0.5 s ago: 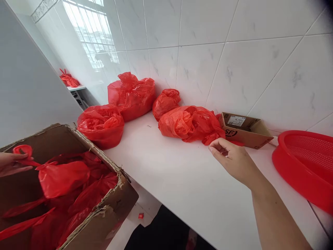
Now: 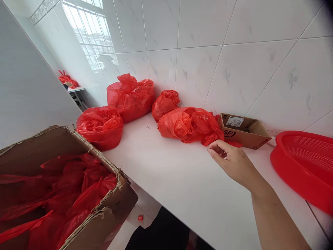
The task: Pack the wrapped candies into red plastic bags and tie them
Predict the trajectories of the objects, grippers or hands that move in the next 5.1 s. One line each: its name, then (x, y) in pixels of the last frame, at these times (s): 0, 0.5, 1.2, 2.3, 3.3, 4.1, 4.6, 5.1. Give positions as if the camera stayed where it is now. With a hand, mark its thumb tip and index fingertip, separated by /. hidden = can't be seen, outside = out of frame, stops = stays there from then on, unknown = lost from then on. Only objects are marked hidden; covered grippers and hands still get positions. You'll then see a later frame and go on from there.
red plastic bag: hidden hidden hidden (227, 156) (245, 152) (248, 153) (248, 155) (209, 154)
red plastic bag: hidden hidden hidden hidden hidden (192, 120) (207, 126) (207, 126)
right hand: (211, 151)/(211, 155) (248, 171)/(232, 164) (280, 199)/(268, 187) (239, 160)/(239, 169) (310, 177)/(298, 182) (301, 173)/(292, 181) (299, 174)/(289, 180) (280, 178)/(279, 167)

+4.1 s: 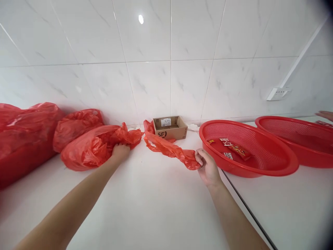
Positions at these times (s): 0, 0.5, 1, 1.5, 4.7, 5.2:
red plastic bag: (171, 149) (169, 152) (141, 169) (149, 192) (177, 204) (172, 192)
left hand: (134, 148)/(132, 144) (149, 143)/(152, 144) (118, 173)/(121, 171) (162, 212)/(157, 210) (147, 192)/(142, 207) (140, 191)/(146, 181)
right hand: (199, 149)/(198, 157) (198, 151)/(196, 158) (191, 160)/(190, 150) (147, 216)/(148, 197) unknown

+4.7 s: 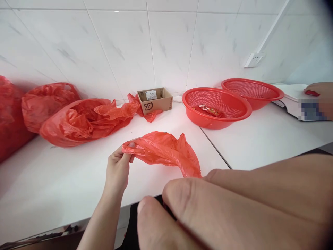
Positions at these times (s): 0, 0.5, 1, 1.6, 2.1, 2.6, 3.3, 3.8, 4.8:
red plastic bag: (164, 149) (159, 142) (153, 145) (159, 144) (161, 147) (165, 162) (165, 197) (162, 175) (164, 168)
red candy with white label: (207, 114) (207, 114) (207, 114) (207, 114) (207, 114) (207, 114) (207, 114) (191, 132) (154, 174)
dark red wrapped candy: hidden hidden hidden hidden hidden hidden (210, 140) (210, 140) (197, 109)
left hand: (138, 145)/(136, 155) (132, 144)/(137, 139) (96, 141)/(114, 132) (157, 148)/(155, 139) (127, 150)/(141, 146) (141, 159)/(140, 152) (132, 179)/(135, 159) (140, 163)/(133, 149) (143, 158)/(131, 144)

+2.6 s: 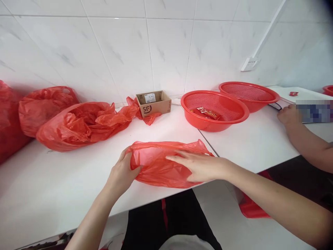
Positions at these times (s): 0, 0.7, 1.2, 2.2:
red plastic bag: (164, 165) (164, 202) (161, 178) (163, 171)
red candy with white label: hidden (207, 132) (191, 146) (153, 178)
dark red wrapped candy: hidden (208, 143) (208, 143) (195, 113)
left hand: (139, 163)/(139, 155) (131, 183)/(134, 163) (138, 166)/(131, 152) (141, 162)/(130, 148)
right hand: (188, 181)/(167, 157) (206, 130)/(201, 116) unknown

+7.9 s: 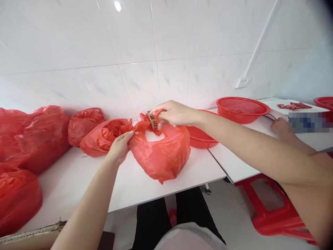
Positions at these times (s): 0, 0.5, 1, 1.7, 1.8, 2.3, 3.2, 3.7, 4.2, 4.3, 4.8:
red plastic bag: (161, 154) (155, 136) (150, 147) (154, 144) (149, 151) (146, 143) (161, 131) (159, 155) (152, 145) (152, 144) (155, 150)
left hand: (137, 132)/(139, 135) (133, 127)/(135, 131) (121, 118)/(127, 121) (157, 122)/(160, 123) (151, 118)/(155, 126) (147, 127)/(146, 134) (139, 134)/(140, 145) (157, 131)/(153, 142) (150, 127)/(150, 135) (150, 129)/(151, 134) (154, 140)/(150, 137)
right hand: (156, 121)/(150, 121) (156, 119)/(158, 123) (175, 116)/(176, 116) (129, 112)/(130, 110) (140, 115)/(137, 112) (143, 122)/(143, 120) (165, 106)/(169, 112) (140, 120)/(149, 124) (153, 128)/(154, 126) (155, 133)/(157, 131) (155, 140)/(153, 133)

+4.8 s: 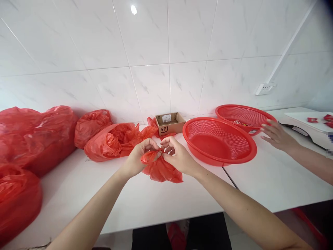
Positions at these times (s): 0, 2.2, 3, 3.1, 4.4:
red plastic bag: hidden (142, 142) (150, 146) (152, 148) (176, 177)
left hand: (162, 156)/(157, 152) outside (155, 149)/(155, 155) (157, 151)/(157, 158) (162, 186)/(164, 187)
right hand: (163, 155)/(161, 147) (175, 179)/(177, 180) (172, 174)/(172, 173) (171, 173)/(171, 170) (178, 161)/(177, 156)

